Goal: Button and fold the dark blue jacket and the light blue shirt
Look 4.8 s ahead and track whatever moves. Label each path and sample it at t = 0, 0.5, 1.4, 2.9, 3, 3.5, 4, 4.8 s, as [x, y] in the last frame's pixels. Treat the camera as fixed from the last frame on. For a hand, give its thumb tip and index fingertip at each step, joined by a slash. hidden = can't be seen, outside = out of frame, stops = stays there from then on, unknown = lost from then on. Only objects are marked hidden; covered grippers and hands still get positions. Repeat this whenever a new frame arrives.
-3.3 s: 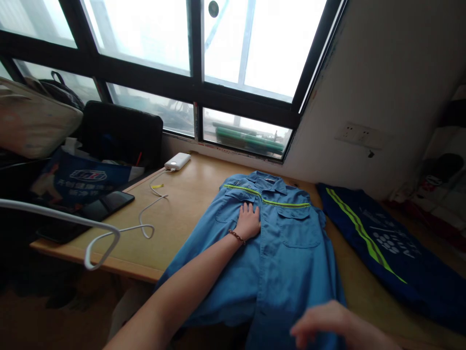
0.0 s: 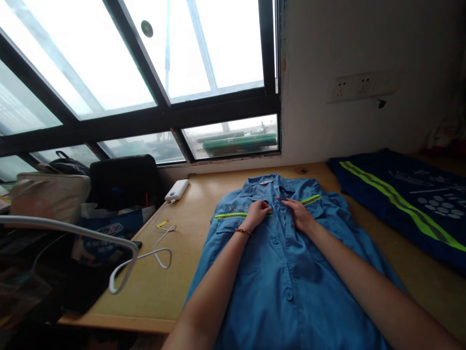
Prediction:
left hand: [272, 208]/[269, 210] [269, 201]/[269, 202] [269, 204]/[269, 204] [269, 204]/[264, 200] [270, 205]/[264, 200] [269, 209]/[264, 200] [270, 209]/[268, 204] [272, 210]/[270, 208]
right hand: [282, 203]/[279, 198] [278, 205]/[274, 203] [278, 206]/[273, 205] [274, 212]/[271, 199] [274, 213]/[270, 199] [272, 214]/[270, 201] [273, 214]/[270, 201] [274, 210]/[268, 204]

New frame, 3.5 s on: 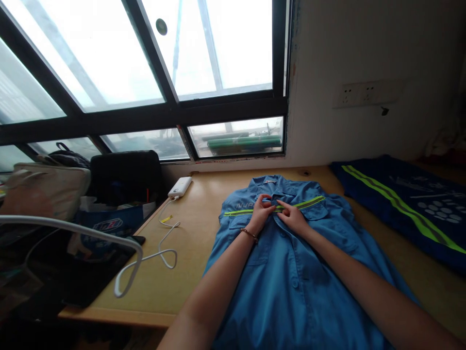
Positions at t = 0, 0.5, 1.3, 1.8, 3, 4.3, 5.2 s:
left hand: [277, 207]/[271, 199] [277, 207]/[275, 203] [279, 209]/[276, 206] [277, 203]/[272, 202] [286, 223]/[283, 220] [284, 216]/[282, 217] [284, 217]/[276, 215]
right hand: [279, 213]/[277, 201] [280, 213]/[276, 200] [281, 208]/[275, 203] [281, 211]/[282, 212] [301, 209]/[293, 210] [294, 216]/[289, 216] [290, 222]/[283, 217]

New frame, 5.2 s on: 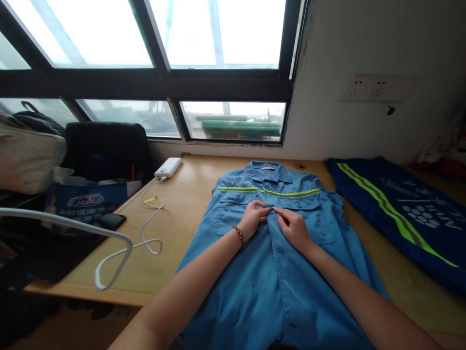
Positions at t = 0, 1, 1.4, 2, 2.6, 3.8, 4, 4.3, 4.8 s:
left hand: [273, 209]/[265, 206] [275, 213]/[270, 203] [273, 211]/[274, 207] [273, 203]/[274, 199] [273, 205]/[271, 193] [275, 209]/[271, 208] stops
right hand: [279, 215]/[272, 208] [276, 218]/[270, 208] [278, 217]/[271, 210] [275, 234]/[277, 232] [289, 215]/[281, 205] [285, 214]/[276, 207] [286, 214]/[276, 207] [284, 208]/[276, 207] [278, 209]/[275, 207]

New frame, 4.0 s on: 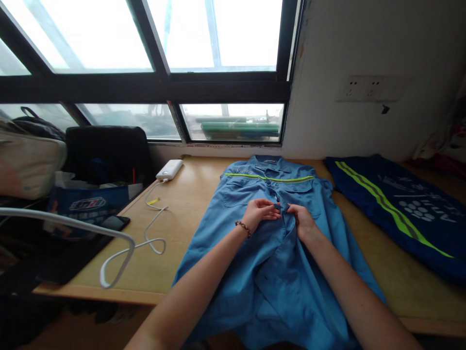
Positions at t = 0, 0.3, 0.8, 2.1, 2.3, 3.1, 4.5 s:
left hand: [277, 207]/[274, 205] [275, 206]/[273, 206] [276, 206]/[274, 206] [272, 208]/[262, 206] [272, 208]/[262, 205] [273, 208]/[270, 203] [276, 240]/[274, 238]
right hand: [287, 211]/[278, 205] [285, 205]/[277, 205] [279, 206]/[277, 205] [274, 214]/[273, 204] [273, 214]/[273, 204] [276, 210]/[272, 203] [291, 220]/[282, 217]

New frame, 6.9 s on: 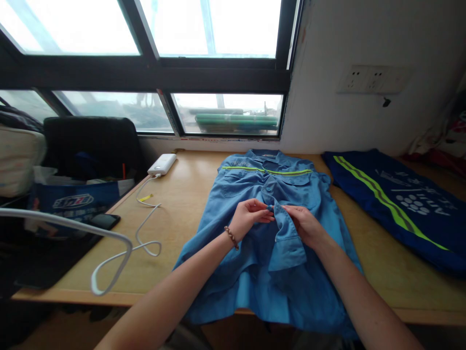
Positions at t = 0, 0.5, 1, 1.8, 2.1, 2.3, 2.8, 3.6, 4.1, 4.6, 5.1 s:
left hand: [271, 211]/[267, 210] [274, 215]/[273, 214] [270, 211]/[264, 210] [269, 211]/[261, 207] [268, 211]/[259, 208] [268, 212]/[260, 208] [265, 219]/[267, 200] [274, 221]/[268, 202] [286, 246]/[283, 240] [286, 248]/[278, 244] [277, 220]/[269, 219]
right hand: [281, 210]/[273, 209] [273, 215]/[276, 220] [271, 218]/[273, 214] [272, 217]/[269, 205] [270, 217]/[268, 203] [269, 218]/[266, 207] [256, 246]/[265, 232] [287, 211]/[284, 209] [287, 208]/[285, 212] [306, 198]/[306, 201] [278, 213]/[289, 231]

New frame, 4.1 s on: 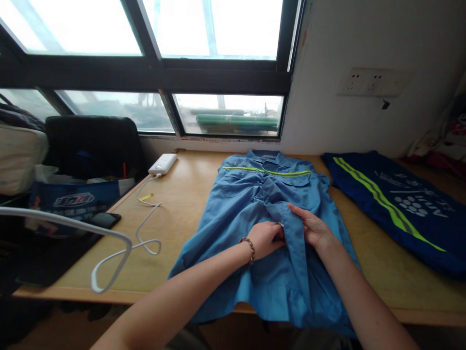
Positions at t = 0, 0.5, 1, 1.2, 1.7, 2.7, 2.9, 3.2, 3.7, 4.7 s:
left hand: [285, 246]/[282, 240] [285, 248]/[278, 243] [276, 220]/[269, 219] [273, 215]/[270, 216] [270, 212]/[267, 213] [274, 219]/[271, 218] [273, 213]/[270, 215] [275, 216]/[268, 213] [271, 214]/[264, 210] [270, 211]/[268, 211]
right hand: [287, 208]/[284, 212] [306, 199]/[305, 201] [278, 213]/[288, 231] [282, 209]/[279, 219] [282, 216]/[275, 214] [274, 216]/[274, 217] [274, 218]/[274, 220] [273, 221]/[273, 225] [270, 222]/[275, 220] [269, 220]/[277, 231]

